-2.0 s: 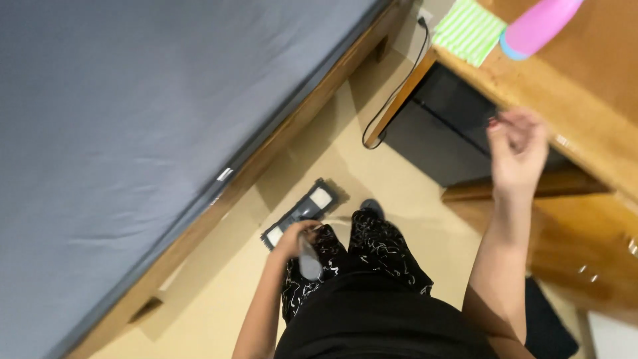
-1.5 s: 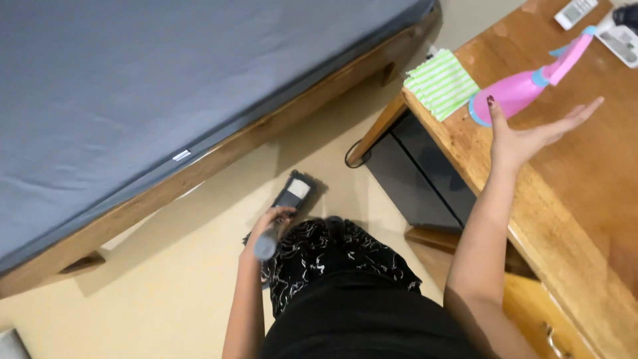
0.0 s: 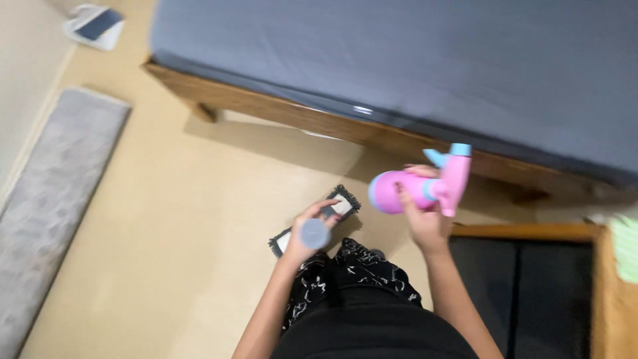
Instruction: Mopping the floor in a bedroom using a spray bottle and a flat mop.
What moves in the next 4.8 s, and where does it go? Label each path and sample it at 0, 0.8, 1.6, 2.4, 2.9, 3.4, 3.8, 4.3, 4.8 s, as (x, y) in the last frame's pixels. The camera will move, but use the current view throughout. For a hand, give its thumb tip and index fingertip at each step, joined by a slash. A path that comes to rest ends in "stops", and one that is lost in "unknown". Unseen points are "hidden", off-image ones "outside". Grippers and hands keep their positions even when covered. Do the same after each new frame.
gray flat mop: (315, 225) (175, 180) (73, 68) outside outside outside outside outside outside
pink spray bottle: (417, 189) (161, 153) (60, 39) outside outside outside outside outside outside
left hand: (335, 216)/(337, 199) (194, 168)/(135, 145) (93, 71)/(64, 66) outside outside outside outside outside outside
right hand: (398, 189)/(414, 174) (133, 170)/(126, 141) (30, 62)/outside outside outside outside outside outside outside

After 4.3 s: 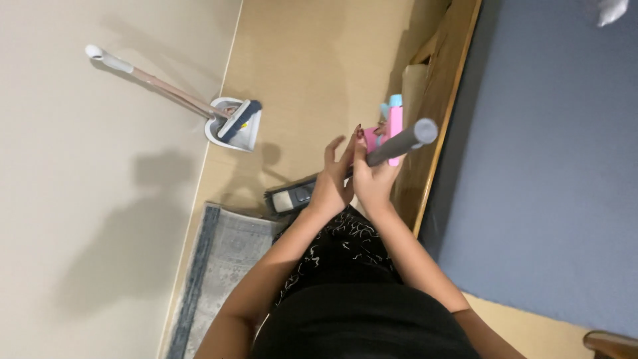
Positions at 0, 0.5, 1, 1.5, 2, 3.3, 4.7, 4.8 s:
gray flat mop: (351, 171) (369, 126) (381, 90) outside outside outside (380, 55) (381, 50)
pink spray bottle: (381, 138) (388, 93) (396, 61) outside outside (340, 16) (322, 12) outside
left hand: (354, 178)/(352, 131) (347, 130)/(354, 71) (386, 92)/(387, 35) (388, 18)/outside (366, 3)/outside outside/(340, 5) (328, 2)/outside outside
right hand: (361, 140)/(382, 129) (380, 106)/(396, 86) (387, 80)/(398, 53) outside outside outside (386, 119)/(390, 115) (389, 115)/(391, 109)

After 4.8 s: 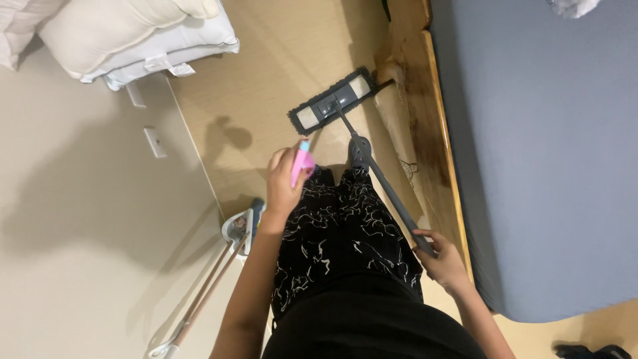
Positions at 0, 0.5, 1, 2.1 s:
gray flat mop: (371, 163) (383, 146) (402, 97) (351, 21)
pink spray bottle: (302, 165) (322, 129) (331, 53) outside
left hand: (306, 163)/(299, 145) (328, 161)/(330, 101) (324, 16)/(329, 13) outside
right hand: (418, 251)/(414, 232) (449, 229)/(448, 210) (501, 149)/(495, 147) (410, 62)/(421, 69)

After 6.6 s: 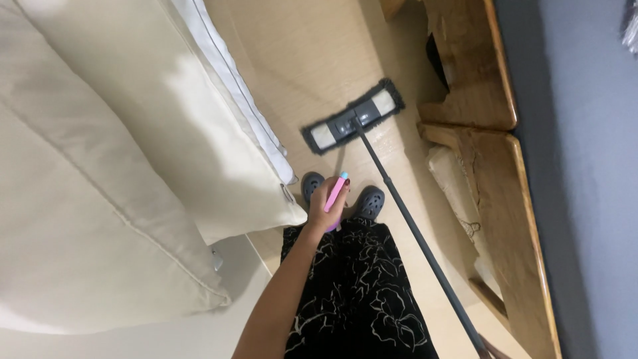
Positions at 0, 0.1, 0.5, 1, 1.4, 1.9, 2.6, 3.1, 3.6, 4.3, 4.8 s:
gray flat mop: hidden (388, 180) (363, 119) (357, 113) (348, 167) (307, 83) (337, 155) (340, 167) (300, 80) (295, 75) (300, 66)
pink spray bottle: (335, 202) (335, 204) (345, 201) (367, 211) (386, 264) (332, 167) (364, 247) (367, 252) (316, 213) (321, 212) (320, 207)
left hand: (345, 185)/(347, 184) (347, 186)/(347, 185) (359, 186)/(360, 181) (392, 195)/(383, 188) (406, 253)/(391, 243) (350, 154)/(337, 144) (387, 238)/(367, 226) (384, 249)/(371, 238) (332, 205)/(321, 196) (333, 204)/(324, 190) (333, 197)/(325, 185)

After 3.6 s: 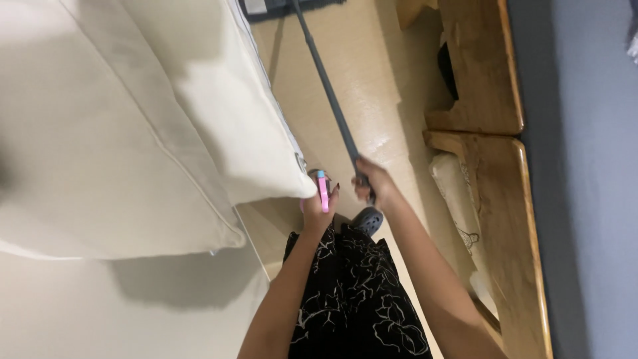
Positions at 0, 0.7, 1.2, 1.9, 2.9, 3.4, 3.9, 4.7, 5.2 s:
gray flat mop: (319, 65) (315, 59) (321, 51) (392, 215) (342, 93) (355, 151) (377, 210) (370, 114) (422, 219)
pink spray bottle: (323, 194) (328, 193) (328, 186) (408, 269) (356, 236) (356, 235) (377, 248) (348, 248) (404, 283)
left hand: (339, 188)/(329, 178) (340, 186)/(333, 171) (341, 178)/(335, 165) (433, 263)/(430, 259) (367, 223)/(365, 217) (366, 225)/(364, 218) (392, 236)/(387, 229) (360, 238)/(352, 230) (413, 272)/(411, 266)
right hand: (361, 163)/(355, 156) (363, 182)/(361, 172) (364, 161)/(363, 150) outside (382, 193)/(378, 181) (429, 284)/(421, 268) outside/(441, 349) (393, 217)/(403, 198) outside/(471, 346)

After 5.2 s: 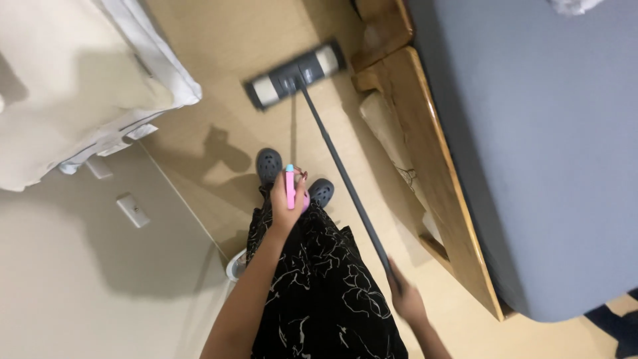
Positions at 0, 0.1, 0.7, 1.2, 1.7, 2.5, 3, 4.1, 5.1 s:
gray flat mop: (329, 143) (340, 168) (324, 107) (318, 61) (318, 105) (311, 105) (326, 217) (327, 206) (329, 205)
pink spray bottle: (294, 192) (304, 199) (291, 182) (267, 177) (279, 181) (276, 200) (313, 268) (210, 275) (229, 310)
left hand: (302, 180)/(298, 173) (315, 185)/(312, 180) (306, 171)/(302, 166) (278, 162)/(275, 159) (292, 170)/(292, 166) (287, 184)/(280, 175) (300, 242)/(303, 237) (174, 259)/(196, 253) (193, 283)/(209, 291)
right hand: (389, 276)/(390, 257) (399, 307)/(401, 288) (370, 225)/(371, 212) (355, 168)/(357, 156) (354, 235)/(358, 221) (354, 223)/(357, 209) (430, 330)/(425, 310) (449, 314)/(441, 301) (449, 318)/(438, 308)

